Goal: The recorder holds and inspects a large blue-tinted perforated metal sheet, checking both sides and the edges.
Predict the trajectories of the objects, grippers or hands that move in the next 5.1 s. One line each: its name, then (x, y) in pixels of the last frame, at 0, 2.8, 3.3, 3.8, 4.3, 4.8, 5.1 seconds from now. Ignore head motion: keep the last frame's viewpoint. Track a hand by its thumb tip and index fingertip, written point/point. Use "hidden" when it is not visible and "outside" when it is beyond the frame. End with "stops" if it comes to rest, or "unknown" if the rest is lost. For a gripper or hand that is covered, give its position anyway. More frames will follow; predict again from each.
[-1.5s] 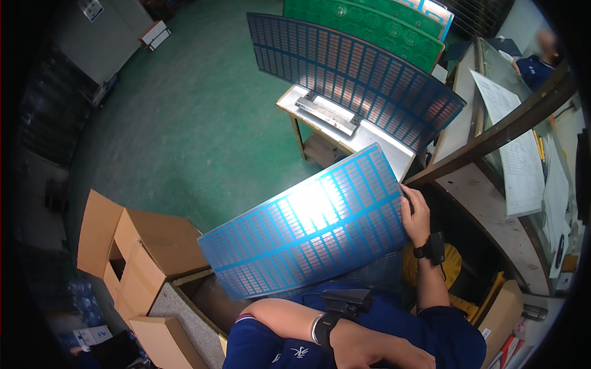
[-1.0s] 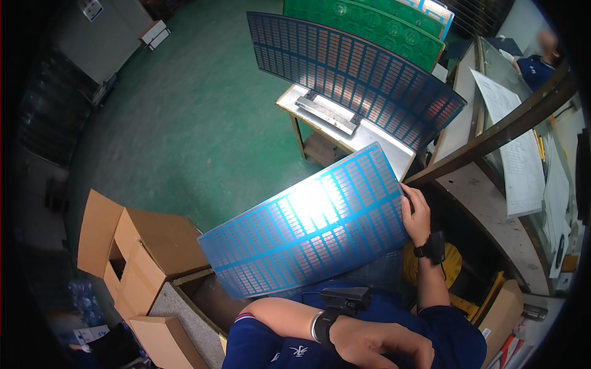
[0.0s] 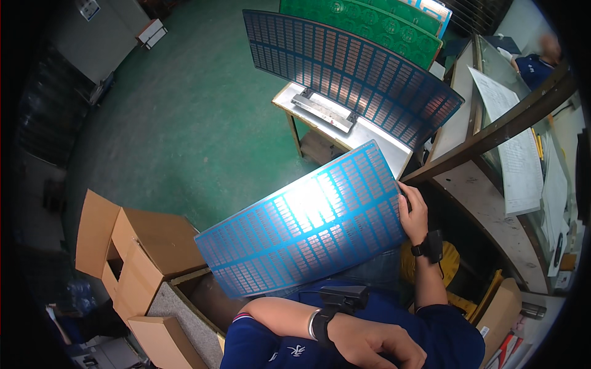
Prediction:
large blue and copper patterned metal sheet: hidden (302, 234) (303, 232) (304, 232) (301, 233) (294, 237) (305, 259)
left hand: outside (385, 368)/(414, 366) (224, 246)/(222, 236) (215, 270)/(209, 263) (210, 274)/(210, 270) (189, 272)/(191, 269) (166, 283)/(164, 269)

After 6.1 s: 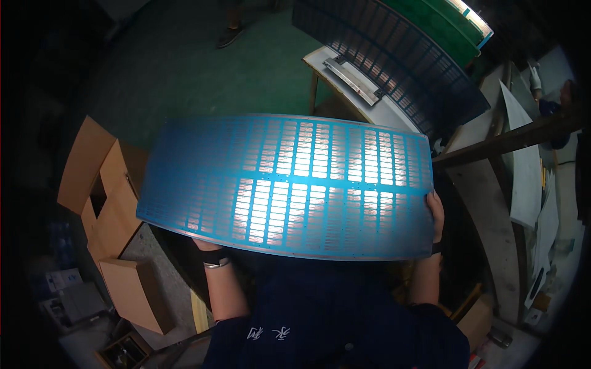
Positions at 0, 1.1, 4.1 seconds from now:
large blue and copper patterned metal sheet: (284, 181) (279, 162) (247, 118)
left hand: (204, 209)/(204, 195) (239, 173)/(242, 164) (227, 181)/(227, 164)
right hand: (431, 194)/(416, 179) (375, 186)/(367, 177) (373, 190)/(371, 187)

